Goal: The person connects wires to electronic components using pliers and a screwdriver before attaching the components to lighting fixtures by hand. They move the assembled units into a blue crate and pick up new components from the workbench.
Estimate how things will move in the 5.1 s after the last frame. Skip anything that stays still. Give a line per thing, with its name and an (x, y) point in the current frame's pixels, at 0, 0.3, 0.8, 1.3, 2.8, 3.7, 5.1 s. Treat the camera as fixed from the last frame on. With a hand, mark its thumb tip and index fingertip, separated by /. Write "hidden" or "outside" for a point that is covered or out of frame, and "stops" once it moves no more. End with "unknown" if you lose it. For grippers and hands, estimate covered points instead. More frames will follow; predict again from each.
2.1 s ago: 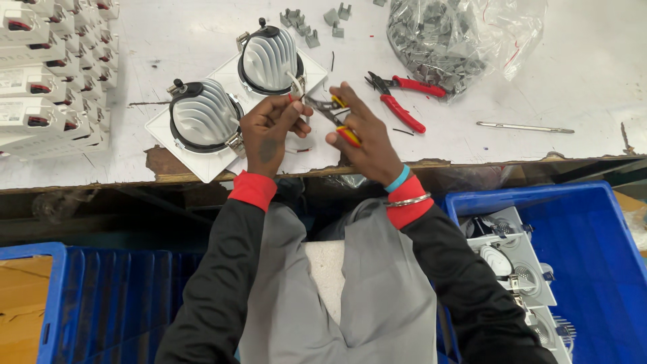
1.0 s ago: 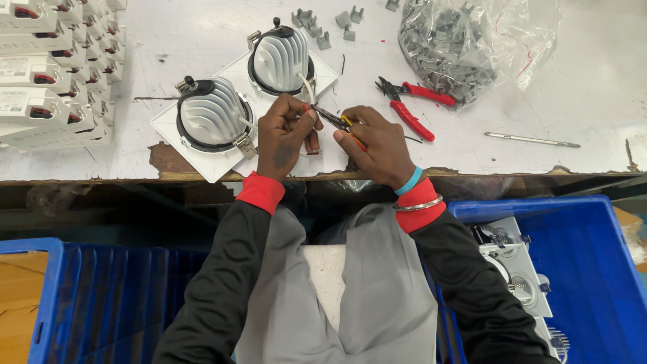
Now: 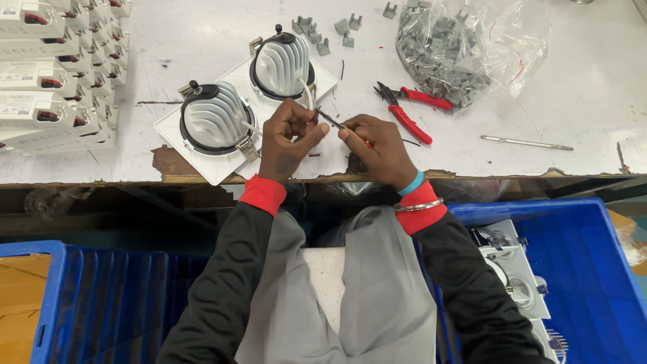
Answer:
white twin downlight fixture: (248, 105) (248, 103) (252, 103) (250, 106) (250, 106) (250, 115) (261, 127)
yellow and red handled wire stripper: (344, 127) (364, 104) (352, 132) (345, 131) (346, 139) (360, 128) (375, 122)
left hand: (322, 124)/(306, 125) (316, 117)/(290, 135) (309, 112)/(307, 108) (314, 118)/(311, 118) (315, 124)/(315, 123) (319, 125)/(294, 146) (312, 136)/(312, 131)
right hand: (343, 134)/(349, 144) (362, 113)/(353, 126) (344, 145)/(362, 153) (336, 146)/(355, 149) (342, 143)/(352, 160) (360, 134)/(355, 146) (366, 126)/(382, 122)

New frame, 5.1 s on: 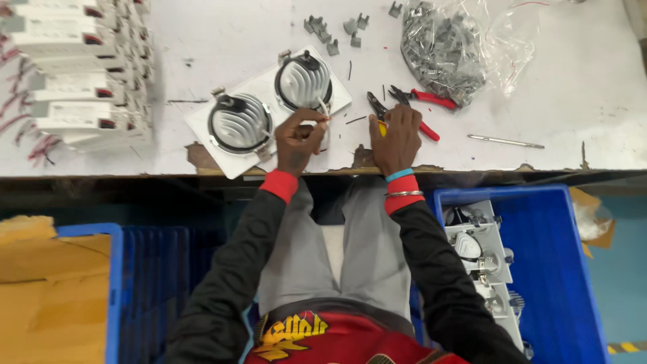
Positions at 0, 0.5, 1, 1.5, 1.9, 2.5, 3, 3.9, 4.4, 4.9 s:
yellow and red handled wire stripper: (381, 114) (395, 116) stops
left hand: (324, 127)/(324, 122) (331, 126)/(332, 124) (331, 125)/(331, 126) (331, 125)/(332, 125) (332, 130)/(332, 131) (330, 127)/(330, 128) (332, 126)/(333, 127) (330, 123)/(332, 125) (331, 125)/(331, 133) (333, 131)/(332, 139)
right hand: (372, 117)/(387, 115) (344, 127)/(347, 121) (348, 130)/(352, 122) (347, 132)/(346, 125) (347, 131)/(343, 134) (342, 130)/(345, 134) (344, 132)/(348, 129) (347, 128)/(350, 126) (349, 128)/(349, 118) (353, 129)/(350, 127)

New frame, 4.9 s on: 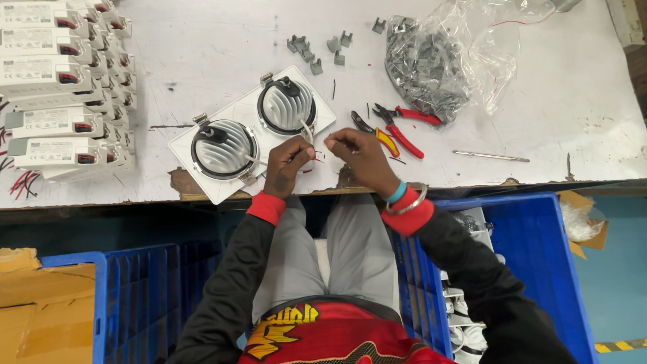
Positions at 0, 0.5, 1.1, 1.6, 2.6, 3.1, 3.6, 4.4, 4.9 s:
left hand: (310, 151)/(310, 158) (309, 152)/(309, 159) (310, 154)/(308, 161) (312, 155)/(313, 152) (311, 152)/(311, 152) (309, 152)/(310, 150) (309, 152)/(309, 152) (308, 152)/(306, 148) (323, 150)/(320, 141)
right hand: (329, 149)/(327, 146) (326, 154)/(322, 157) (322, 156)/(322, 158) (332, 153)/(329, 158) (325, 153)/(327, 150) (328, 156)/(330, 148) (326, 155)/(324, 155) (323, 157)/(323, 155) (328, 147)/(332, 146)

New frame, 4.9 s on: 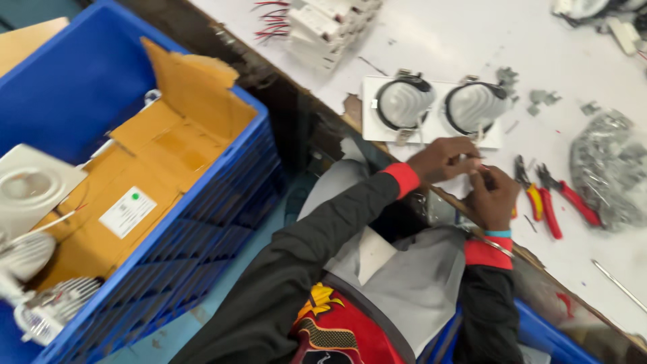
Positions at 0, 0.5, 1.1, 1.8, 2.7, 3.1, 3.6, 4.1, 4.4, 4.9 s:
white LED driver box: hidden hidden hidden (391, 37) (521, 191) (538, 192) (533, 194) stops
thin metal screwdriver: (620, 286) (620, 286) (620, 286) (620, 286) (620, 286) (620, 286) (620, 286) (620, 286) outside (572, 212)
left hand: (478, 164)/(481, 156) (180, 153)/(166, 135) (338, 54)/(303, 0) (384, 107)/(389, 73) (517, 171)/(525, 163) (515, 179)/(519, 170) (516, 180)/(517, 177) (513, 170)/(512, 166) (515, 162)/(516, 158) (517, 166)/(517, 163)
right hand: (473, 170)/(475, 172) (482, 175)/(480, 174) (463, 170)/(463, 170) (520, 170)/(554, 159) (519, 207)/(531, 185) (544, 204)/(556, 186) (534, 181)/(529, 178) (612, 255)/(614, 245) outside (546, 188)/(560, 188)

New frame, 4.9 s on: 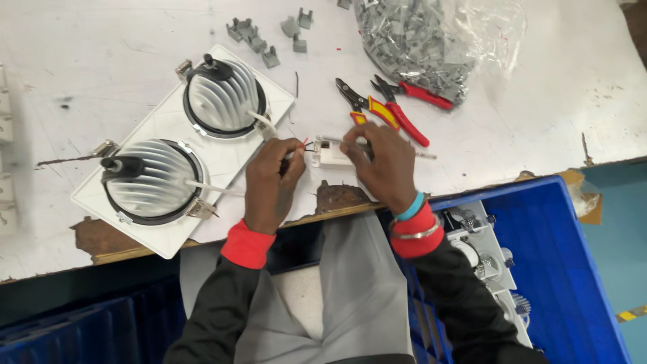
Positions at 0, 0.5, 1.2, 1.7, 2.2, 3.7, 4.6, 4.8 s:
thin metal screwdriver: (379, 148) (424, 111) (396, 111) (378, 110) (382, 111) (374, 114) (467, 126) (488, 129)
left hand: (303, 151)/(301, 147) (308, 161)/(304, 152) (310, 166)/(306, 154) (315, 171)/(314, 157) (313, 163)/(311, 157) (305, 175)/(309, 159) (307, 163)/(318, 151) (317, 159)/(308, 156)
right hand: (344, 144)/(353, 136) (477, 93)/(417, 138) (454, 89)/(400, 134) (421, 93)/(379, 133) (430, 96)/(385, 135) (427, 105)/(380, 144) (464, 98)/(457, 110) (448, 114)/(447, 102)

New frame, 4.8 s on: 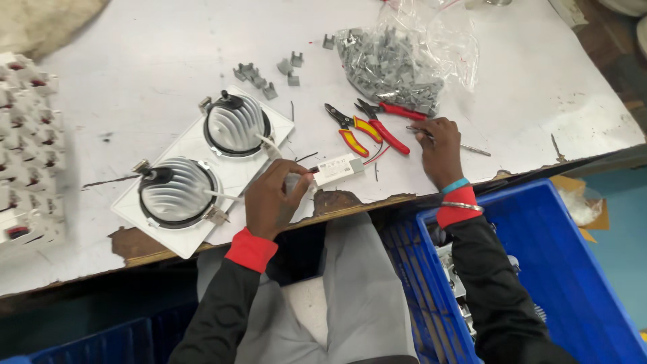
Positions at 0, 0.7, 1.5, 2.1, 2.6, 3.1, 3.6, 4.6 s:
white LED driver box: (336, 169) (336, 169) (336, 169) (322, 177) (322, 181) (322, 173) (322, 172) (326, 166)
small gray plastic terminal cover: hidden hidden (316, 166) (304, 175) (303, 178) (304, 180) (304, 177) hidden
left hand: (308, 179)/(301, 177) (300, 174)/(293, 169) (299, 173)/(292, 168) (294, 172)/(292, 169) (302, 174)/(296, 167) (306, 185)/(297, 167) (306, 180)/(295, 163) (278, 186)/(277, 183)
right hand: (420, 136)/(416, 126) (299, 92)/(292, 82) (309, 170)/(306, 154) (305, 181)/(301, 165) (306, 195)/(303, 169) (304, 188)/(309, 164) (306, 187)/(308, 162) (286, 183)/(287, 176)

